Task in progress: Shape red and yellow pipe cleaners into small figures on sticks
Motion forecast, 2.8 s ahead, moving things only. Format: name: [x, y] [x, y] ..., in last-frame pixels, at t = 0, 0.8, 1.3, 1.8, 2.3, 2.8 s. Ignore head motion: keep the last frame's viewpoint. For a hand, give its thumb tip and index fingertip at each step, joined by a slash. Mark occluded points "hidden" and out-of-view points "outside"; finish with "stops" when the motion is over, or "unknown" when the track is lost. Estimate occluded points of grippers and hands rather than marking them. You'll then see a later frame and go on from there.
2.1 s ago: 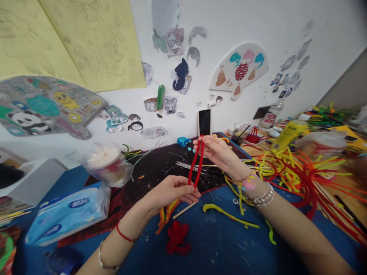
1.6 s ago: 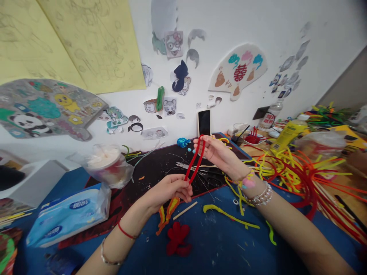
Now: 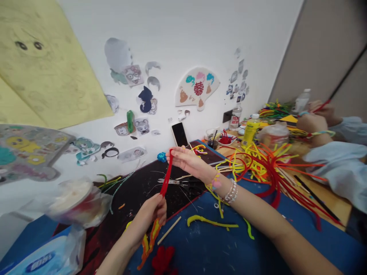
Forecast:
red pipe cleaner: [167, 176] [171, 179] [162, 175] [144, 176] [146, 182] [136, 192]
left hand: [165, 194]/[160, 209] [169, 197]/[163, 213] [151, 193]/[149, 209] [121, 194]/[118, 212] [128, 199]/[123, 219] [115, 196]/[100, 218]
right hand: [174, 153]/[171, 150] [174, 153]/[172, 152] [176, 150]/[176, 148] [171, 160]/[169, 160] [160, 185]/[155, 166] [161, 183]/[158, 183]

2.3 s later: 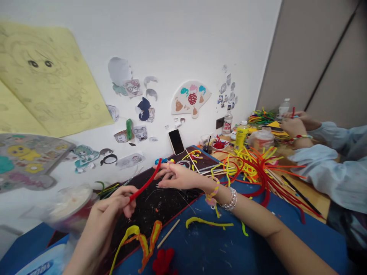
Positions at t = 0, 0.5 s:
red pipe cleaner: [146, 184] [137, 194]
left hand: [130, 200]/[126, 218] [118, 197]/[104, 218]
right hand: [159, 187]/[153, 170] [160, 185]/[156, 186]

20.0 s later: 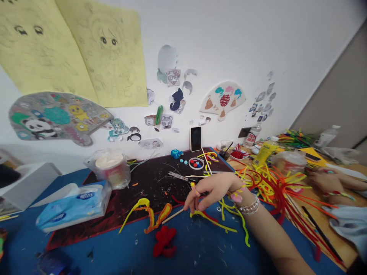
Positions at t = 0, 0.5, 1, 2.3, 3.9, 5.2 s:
red pipe cleaner: hidden [202, 214] [197, 203] [190, 198] [171, 177] [184, 189]
black-handled scissors: [188, 180] [188, 180] [188, 180] [188, 180] hidden [197, 199]
right hand: [201, 210]/[185, 210] [204, 213]/[187, 212] [209, 212]/[197, 213] [195, 217]/[200, 217] unknown

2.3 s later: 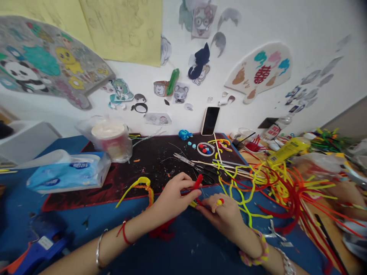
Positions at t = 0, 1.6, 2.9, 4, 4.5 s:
red pipe cleaner: [196, 188] [179, 162] [191, 177] [184, 166] [199, 197]
black-handled scissors: [194, 165] hidden [208, 195] [219, 178] [195, 172]
left hand: [200, 191]/[200, 191] [170, 164]/[175, 164] [184, 188]/[187, 177] [178, 175]/[178, 184] [198, 200]/[199, 210]

